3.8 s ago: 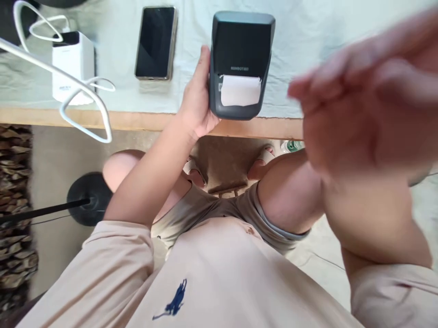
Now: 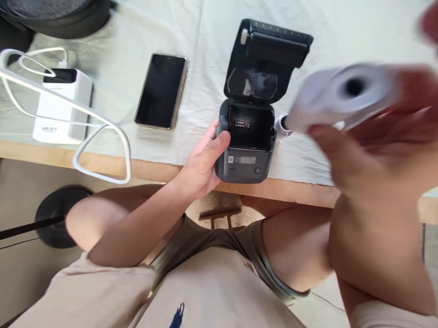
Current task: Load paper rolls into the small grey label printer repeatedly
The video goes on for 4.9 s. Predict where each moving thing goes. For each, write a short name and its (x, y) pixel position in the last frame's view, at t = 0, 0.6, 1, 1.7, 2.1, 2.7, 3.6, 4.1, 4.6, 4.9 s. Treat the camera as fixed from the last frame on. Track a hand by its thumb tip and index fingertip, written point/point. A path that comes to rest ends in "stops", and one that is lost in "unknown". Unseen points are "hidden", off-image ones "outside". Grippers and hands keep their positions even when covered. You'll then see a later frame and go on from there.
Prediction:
small grey label printer: (246, 137) (239, 144) (247, 145) (247, 152) (242, 151) (250, 147) (240, 134) (243, 135) (242, 137) (246, 138)
thin paper roll with wide black core: (283, 126) (283, 126) (283, 126) (283, 126) (283, 126) (283, 126) (283, 126) (283, 126) (314, 113) (319, 125)
white paper roll with narrow core: (342, 96) (246, 143) (248, 171) (242, 177) (234, 175) (253, 149) (396, 91) (332, 121) stops
left hand: (231, 124)/(240, 121) (225, 126)/(235, 125) (244, 172)/(236, 129) (222, 124)/(249, 133) (214, 115)/(240, 131) (237, 135)/(247, 140) (207, 117)/(237, 123) (214, 119)/(239, 124) (214, 117)/(243, 126) (229, 121)/(246, 127)
right hand: (295, 137)/(362, 38) (248, 151)/(247, 163) (289, 135)/(296, 136) (253, 157)/(252, 123) (249, 170)/(243, 136) (293, 131)/(289, 140) (362, 97)/(381, 77) (298, 129)/(322, 99) (295, 124)/(318, 84) (289, 137)/(318, 70)

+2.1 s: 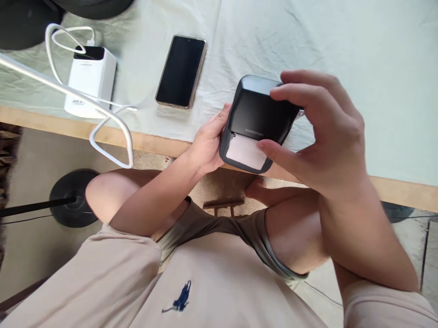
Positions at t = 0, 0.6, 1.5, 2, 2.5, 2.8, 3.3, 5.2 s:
small grey label printer: (257, 123) (264, 121) (254, 113) (256, 114) (256, 114) (261, 114) (260, 118) (266, 122)
thin paper roll with wide black core: (298, 104) (298, 104) (298, 104) (298, 104) (328, 89) (338, 79) (273, 117) (268, 118)
white paper roll with narrow core: (246, 151) (267, 123) (411, 68) (345, 99) stops
left hand: (233, 88)/(254, 109) (254, 106)/(261, 116) (222, 95)/(251, 101) (230, 97)/(254, 101) (230, 94)/(258, 102) (246, 95)/(262, 103) (252, 106)/(256, 107) (251, 100)/(264, 115)
right hand: (264, 140)/(263, 100) (310, 96)/(306, 105) (376, 76)/(397, 57) (310, 110)/(337, 77) (308, 102)/(334, 63) (305, 105)/(339, 34) (273, 118)/(270, 123) (330, 86)/(336, 89)

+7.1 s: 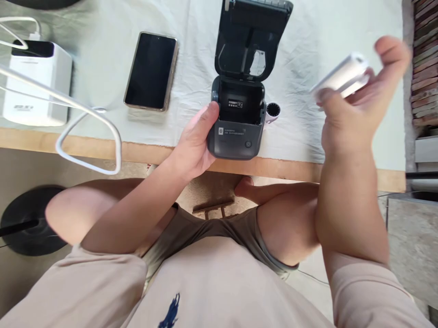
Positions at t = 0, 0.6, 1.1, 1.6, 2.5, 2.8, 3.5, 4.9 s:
small grey label printer: (237, 115) (238, 118) (246, 123) (242, 130) (241, 125) (240, 126) (246, 125) (240, 118)
thin paper roll with wide black core: (271, 113) (271, 113) (271, 113) (271, 113) (271, 113) (271, 113) (271, 113) (280, 112)
white paper roll with narrow core: (340, 78) (250, 124) (246, 131) (232, 164) (238, 153) (234, 151) (254, 128) (323, 96)
left hand: (217, 97)/(236, 105) (229, 104)/(235, 110) (244, 142)/(236, 113) (238, 129)/(239, 123) (211, 100)/(240, 109) (206, 100)/(232, 99) (227, 116)/(245, 115) (215, 100)/(238, 106)
right hand: (312, 96)/(366, 44) (249, 129)/(247, 131) (318, 93)/(334, 20) (237, 149)/(245, 118) (251, 144)/(244, 100) (249, 136)/(252, 99) (265, 129)/(257, 116) (275, 112)/(278, 98)

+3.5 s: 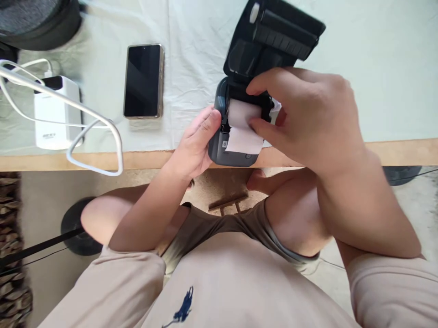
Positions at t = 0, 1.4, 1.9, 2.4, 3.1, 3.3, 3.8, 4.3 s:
small grey label printer: (238, 117) (230, 110) (232, 111) (235, 115) (228, 110) (229, 110) (229, 121) (232, 120)
thin paper roll with wide black core: (276, 109) (276, 95) (281, 103) (262, 112) (212, 136) (216, 131) (223, 154) (228, 151)
white paper roll with narrow core: (244, 118) (324, 65) stops
left hand: (217, 111)/(234, 106) (202, 97)/(225, 98) (202, 97)/(221, 103) (218, 102)/(229, 108) (216, 111)/(224, 113) (227, 133)/(222, 117) (220, 127)/(223, 107) (222, 114)/(224, 111)
right hand: (258, 117)/(246, 105) (270, 96)/(272, 80) (279, 116)/(272, 76) unknown

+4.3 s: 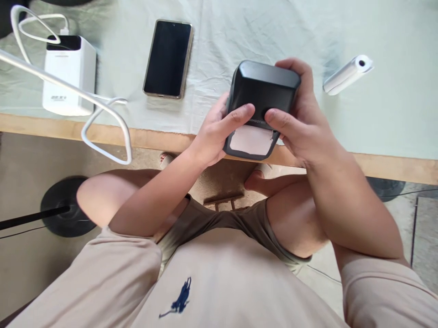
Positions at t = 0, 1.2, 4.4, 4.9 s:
small grey label printer: (260, 109) (278, 93) (266, 107) (267, 109)
thin paper roll with wide black core: (251, 139) (289, 119) (266, 131) (266, 135)
left hand: (254, 100)/(252, 99) (113, 218)/(94, 199) (185, 186)/(185, 186) (169, 225)/(172, 241)
right hand: (268, 116)/(271, 69) (303, 85)/(277, 113) (287, 97)/(274, 78) (287, 101)/(277, 75)

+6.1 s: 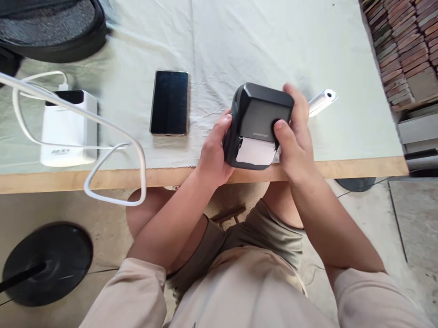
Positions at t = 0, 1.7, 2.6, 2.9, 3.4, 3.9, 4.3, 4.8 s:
small grey label printer: (257, 126) (250, 125) (251, 126) (253, 126) (255, 128) (256, 129) (256, 132) (251, 135)
thin paper roll with wide black core: (256, 151) (335, 83) (290, 127) (290, 127) (290, 127) (290, 127) (290, 127) hidden
white paper roll with narrow core: (322, 102) (322, 102) (315, 102) (324, 101) (263, 124) (257, 134) (257, 152) (247, 158)
left hand: (232, 103)/(245, 122) (236, 107)/(246, 119) (243, 105)/(247, 108) (240, 108)/(250, 118) (256, 116)/(253, 122) (261, 133)/(248, 130) (261, 142)/(247, 130) (234, 119)/(254, 114)
right hand: (267, 120)/(273, 90) (314, 109)/(323, 74) (302, 115)/(332, 84) (300, 107)/(328, 94) (257, 122)/(260, 121) (266, 145)/(272, 138) (306, 94)/(303, 73) (251, 135)/(244, 109)

